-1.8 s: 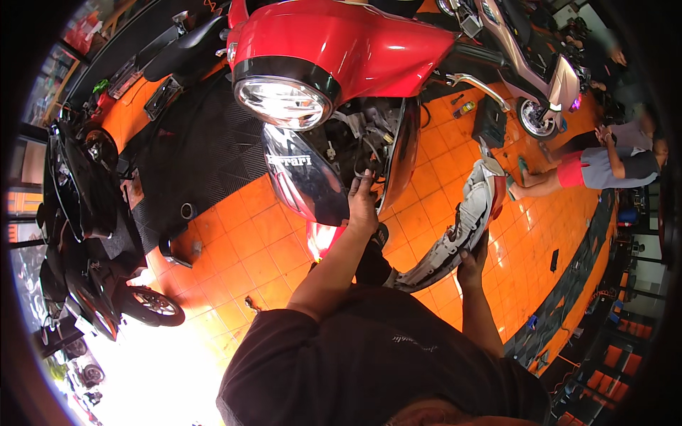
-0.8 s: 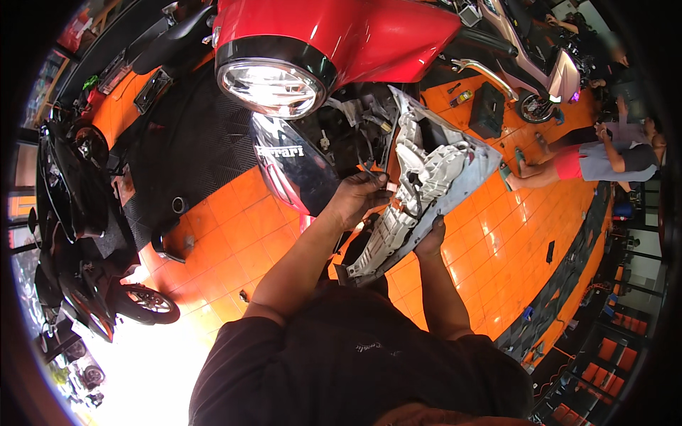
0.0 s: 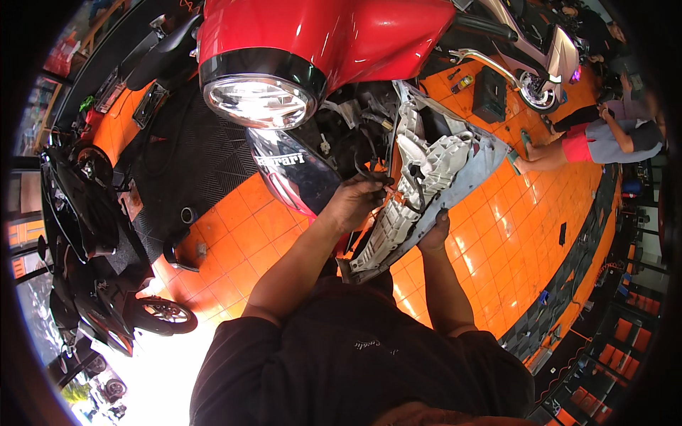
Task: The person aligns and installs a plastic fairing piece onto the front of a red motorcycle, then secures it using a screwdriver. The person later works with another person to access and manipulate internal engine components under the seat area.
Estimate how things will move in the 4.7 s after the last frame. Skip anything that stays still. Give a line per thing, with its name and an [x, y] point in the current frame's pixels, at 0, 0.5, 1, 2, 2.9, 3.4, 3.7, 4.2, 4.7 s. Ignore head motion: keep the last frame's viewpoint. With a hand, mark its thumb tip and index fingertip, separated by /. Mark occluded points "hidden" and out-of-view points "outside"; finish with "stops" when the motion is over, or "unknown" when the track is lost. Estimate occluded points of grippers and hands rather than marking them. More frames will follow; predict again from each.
red and white plastic fairing panel: [428, 179] [426, 177] [425, 174] [436, 170] [434, 168] [433, 168] [422, 170] [416, 161] [362, 152]
left hand: [378, 182]/[382, 176] [381, 190]/[383, 180] [385, 189]/[383, 179] [387, 184]/[384, 176] [390, 183]/[385, 177] [396, 190]/[391, 170] [401, 200]/[386, 170] [398, 190]/[390, 170] [324, 184]/[338, 172]
right hand: [446, 211]/[428, 184] [443, 206]/[426, 183] [442, 204]/[423, 179] [447, 201]/[432, 172] [443, 205]/[434, 172] [430, 204]/[430, 170] [415, 204]/[429, 168] [415, 200]/[432, 162] [353, 202]/[412, 171]

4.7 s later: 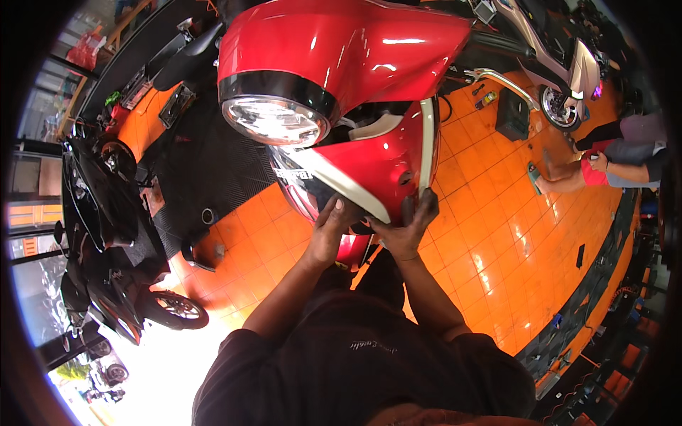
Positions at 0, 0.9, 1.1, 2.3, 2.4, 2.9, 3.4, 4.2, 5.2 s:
red and white plastic fairing panel: [378, 170] [375, 160] [372, 161] [369, 164] [368, 165] [379, 165] [392, 156] [390, 202] [380, 194]
left hand: [339, 200]/[354, 189] [330, 157]/[323, 173] [322, 151]/[311, 165] [340, 173]/[294, 153] unknown
right hand: [368, 219]/[427, 191] [364, 191]/[410, 155] [361, 185]/[407, 152] [380, 161]/[407, 133] [381, 153]/[406, 126] [410, 213]/[424, 196] [392, 227]/[383, 219] [395, 225]/[385, 215] [389, 224]/[387, 212]

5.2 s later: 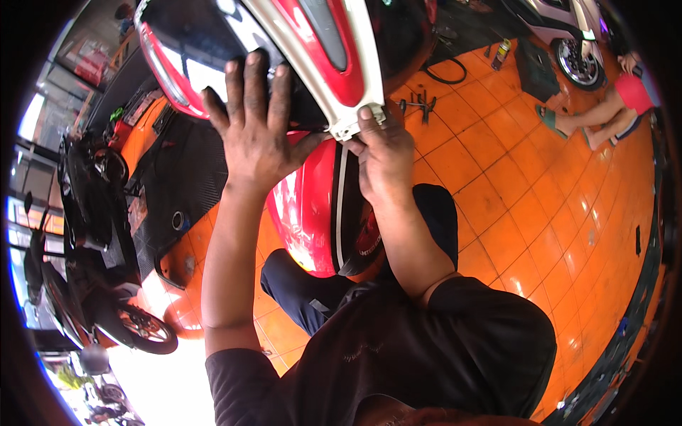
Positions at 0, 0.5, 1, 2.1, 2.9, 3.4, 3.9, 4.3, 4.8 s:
red and white plastic fairing panel: [320, 32] outside outside [328, 21] outside outside outside outside outside
left hand: [326, 130]/[280, 63] [311, 136]/[270, 64] [317, 140]/[270, 64] [228, 135]/[275, 96] [224, 154]/[199, 145] [350, 4]/outside outside outside outside
right hand: [365, 107]/[361, 98] [335, 118]/[334, 101] [342, 116]/[343, 97] [340, 128]/[342, 125] [388, 98]/[372, 96] [357, 102]/[352, 112] [352, 71]/[382, 20] outside unknown

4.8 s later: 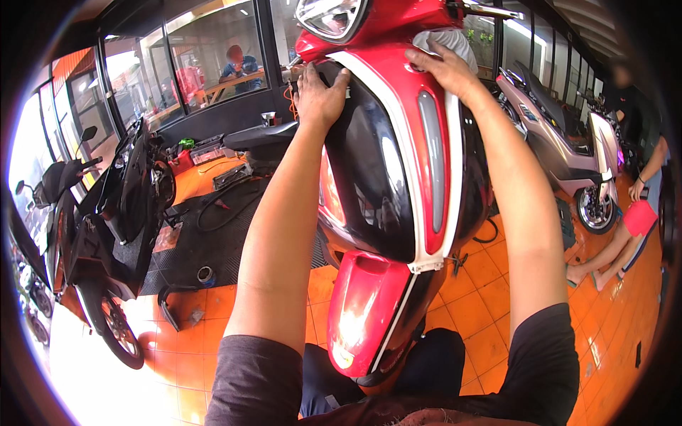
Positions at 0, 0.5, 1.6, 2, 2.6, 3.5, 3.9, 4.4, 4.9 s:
red and white plastic fairing panel: [428, 128] [439, 128] [448, 129] [458, 140] [430, 132] [430, 160] [429, 144] [426, 150] [414, 145]
left hand: [350, 71]/[309, 63] [371, 80]/[326, 57] [367, 82]/[331, 50] [365, 77]/[333, 52] [347, 62]/[335, 53] [394, 92]/[365, 62] [362, 89]/[354, 78] [349, 243]/[380, 236] [341, 242]/[367, 226]
right hand: [407, 60]/[435, 44] [410, 47]/[400, 46] [422, 37]/[419, 45] [415, 35]/[413, 36] [414, 37]/[430, 35] [408, 89]/[416, 62] [405, 206]/[416, 179] [416, 272]/[425, 243] [414, 265]/[414, 247]

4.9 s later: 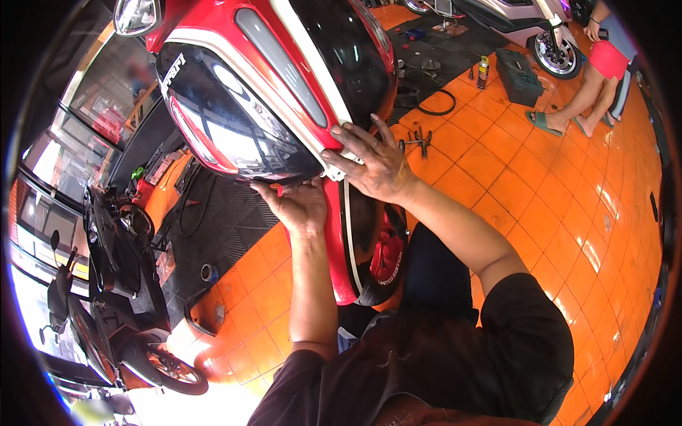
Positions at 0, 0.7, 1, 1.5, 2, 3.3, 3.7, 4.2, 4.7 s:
red and white plastic fairing panel: [272, 55] [275, 58] [279, 55] [269, 61] [317, 103] hidden hidden [332, 174] [292, 102]
left hand: [251, 186]/[279, 154] [266, 183]/[288, 164] [306, 195]/[265, 176] [326, 184]/[283, 141] [262, 195]/[293, 178] [261, 180]/[280, 141] [243, 182]/[277, 136] [251, 181]/[277, 147] [254, 185]/[278, 147]
right hand: [342, 170]/[323, 153] [341, 169]/[325, 130] [366, 176]/[374, 175] [343, 157]/[334, 161] [352, 170]/[350, 151] [342, 162]/[330, 132] [338, 170]/[332, 151] [391, 194]/[393, 140] [310, 198]/[304, 128]

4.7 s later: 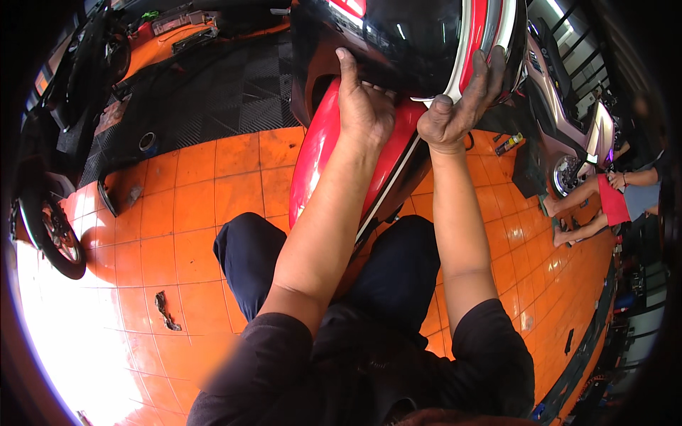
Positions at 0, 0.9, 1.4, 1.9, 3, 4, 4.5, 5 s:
red and white plastic fairing panel: [488, 27] [484, 22] outside outside outside [458, 42] [515, 73] hidden
left hand: [334, 51]/[370, 47] [333, 55]/[362, 57] [331, 54]/[363, 52] outside outside outside [101, 235]/[101, 237] [152, 100]/[155, 112]
right hand: [433, 103]/[478, 50] [486, 170]/[514, 142] [398, 109]/[456, 56] unknown

